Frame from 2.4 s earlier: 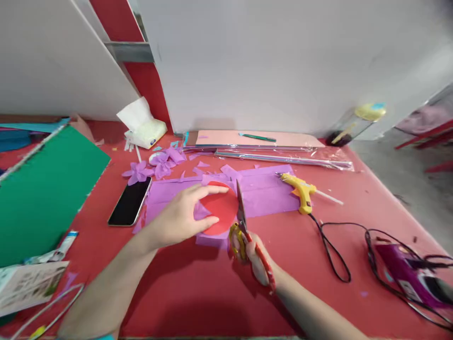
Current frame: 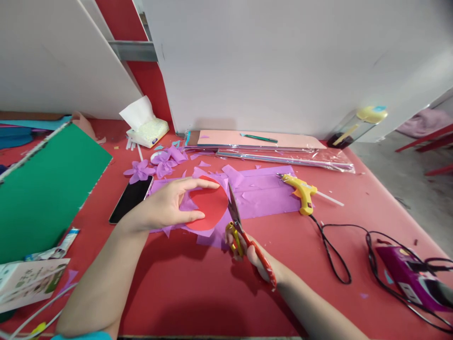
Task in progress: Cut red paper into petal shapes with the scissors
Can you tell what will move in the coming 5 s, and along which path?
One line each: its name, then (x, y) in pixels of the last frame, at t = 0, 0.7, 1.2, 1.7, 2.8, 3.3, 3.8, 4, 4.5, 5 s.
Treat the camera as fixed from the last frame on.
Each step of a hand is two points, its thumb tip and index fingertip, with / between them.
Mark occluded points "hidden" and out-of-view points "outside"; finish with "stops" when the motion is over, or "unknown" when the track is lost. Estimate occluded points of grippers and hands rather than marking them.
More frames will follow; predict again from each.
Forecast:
scissors with red and yellow handles: (239, 228) (241, 228) (243, 227) (242, 226) hidden (246, 225) (252, 222) (254, 220) (258, 220) (260, 219)
round red paper piece with purple backing: (210, 204) (217, 214) (219, 214) (218, 215) (215, 215) (214, 214) (224, 231) (226, 235) (230, 227) (231, 223)
left hand: (203, 212)/(215, 187) (210, 220)/(225, 195) (213, 220)/(227, 195) (213, 220)/(227, 196) (209, 222)/(223, 198) (210, 220)/(224, 197) (219, 236)/(240, 218) (222, 240)/(245, 221) (235, 218)/(234, 206) (232, 214)/(222, 218)

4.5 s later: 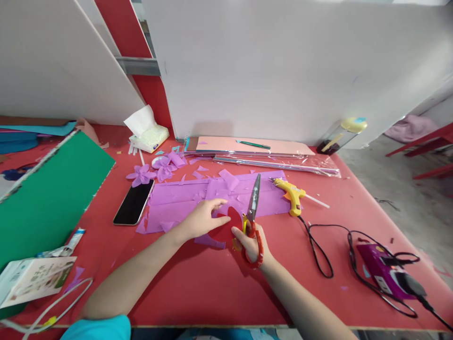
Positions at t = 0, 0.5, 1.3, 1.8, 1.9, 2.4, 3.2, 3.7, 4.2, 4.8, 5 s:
scissors with red and yellow handles: (251, 220) (252, 219) (258, 218) (257, 219) (257, 219) (250, 219) (236, 223) (230, 224) stops
round red paper piece with purple backing: (225, 227) (226, 223) (228, 221) (226, 226) (226, 226) (214, 221) (200, 216) (202, 217) (205, 217) stops
left hand: (230, 218)/(229, 207) (227, 215)/(218, 218) (228, 214)/(217, 217) (231, 216)/(222, 220) (232, 216)/(223, 221) (222, 210)/(207, 214) (210, 203)/(194, 206) (211, 203)/(201, 207) (214, 205)/(192, 203) stops
right hand: (232, 226)/(241, 234) (236, 222)/(242, 229) (239, 219)/(239, 225) (238, 222)/(240, 228) (238, 221)/(240, 228) (234, 224)/(238, 235) (233, 232)/(233, 243) (233, 232)/(226, 242) (235, 230)/(226, 245) (234, 230)/(238, 249) (234, 230)/(238, 248)

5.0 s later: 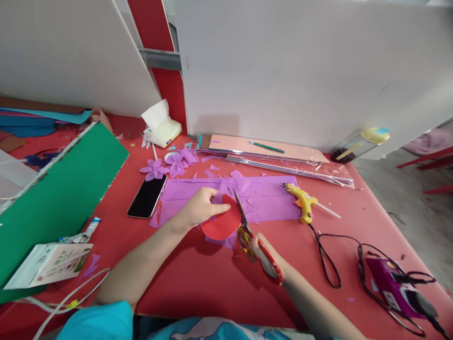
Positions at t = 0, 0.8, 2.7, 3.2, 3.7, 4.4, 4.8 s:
round red paper piece with purple backing: (222, 219) (220, 221) (226, 228) (216, 217) (216, 221) (220, 221) (220, 220)
left hand: (230, 207)/(212, 204) (230, 208)/(225, 211) (237, 213)/(225, 217) (227, 202)/(215, 206) (227, 205)/(219, 208) (231, 203)/(216, 208) (230, 204)/(223, 210)

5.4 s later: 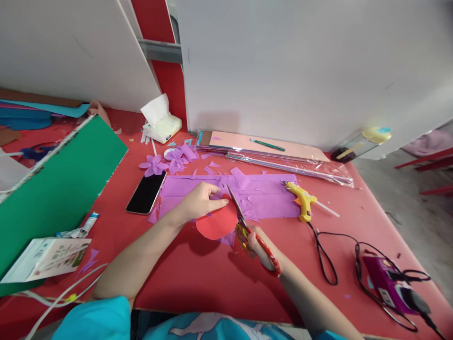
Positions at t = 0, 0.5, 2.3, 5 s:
scissors with red and yellow handles: (243, 224) (241, 223) (243, 225) (257, 219)
round red paper piece with purple backing: (217, 219) (216, 221) (217, 223) (233, 213)
left hand: (228, 202)/(225, 207) (229, 203)/(226, 209) (230, 207)/(219, 211) (234, 205)/(235, 205)
right hand: (246, 229)/(250, 247) (248, 234)/(239, 246) (243, 230)/(253, 249) (240, 220)/(246, 224)

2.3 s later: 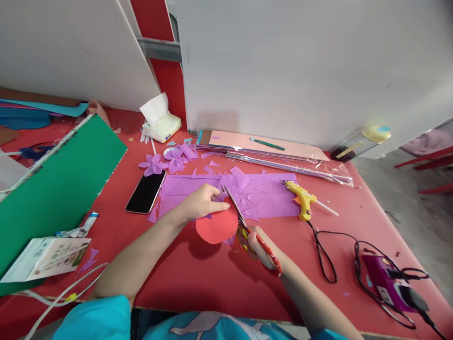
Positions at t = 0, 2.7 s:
scissors with red and yellow handles: (243, 224) (256, 218)
round red paper piece with purple backing: (217, 222) (233, 212)
left hand: (230, 206)/(219, 211) (234, 205)/(235, 204)
right hand: (243, 229)/(253, 248) (240, 219)/(246, 223)

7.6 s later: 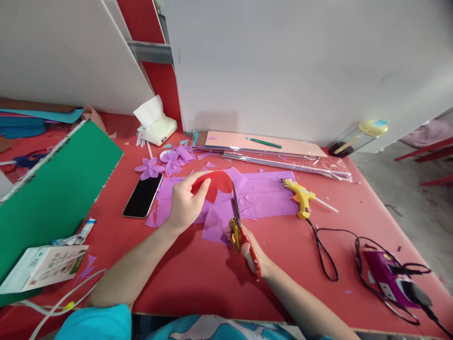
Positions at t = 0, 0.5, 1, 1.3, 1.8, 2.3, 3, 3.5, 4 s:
round red paper piece with purple backing: (215, 184) (219, 186) (220, 186) (220, 187) (219, 186) (218, 185) (224, 192) stops
left hand: (209, 179)/(211, 172) (213, 183)/(215, 176) (214, 184)/(216, 176) (214, 184)/(216, 176) (213, 182)/(215, 174) (211, 181)/(213, 174) (217, 187)/(223, 181) stops
right hand: (247, 244)/(229, 237) (248, 241)/(235, 241) (248, 240)/(238, 243) (247, 240)/(241, 245) (249, 236)/(238, 245) (248, 240)/(233, 240) (253, 237)/(232, 238) (256, 237)/(234, 240) (248, 235)/(239, 241)

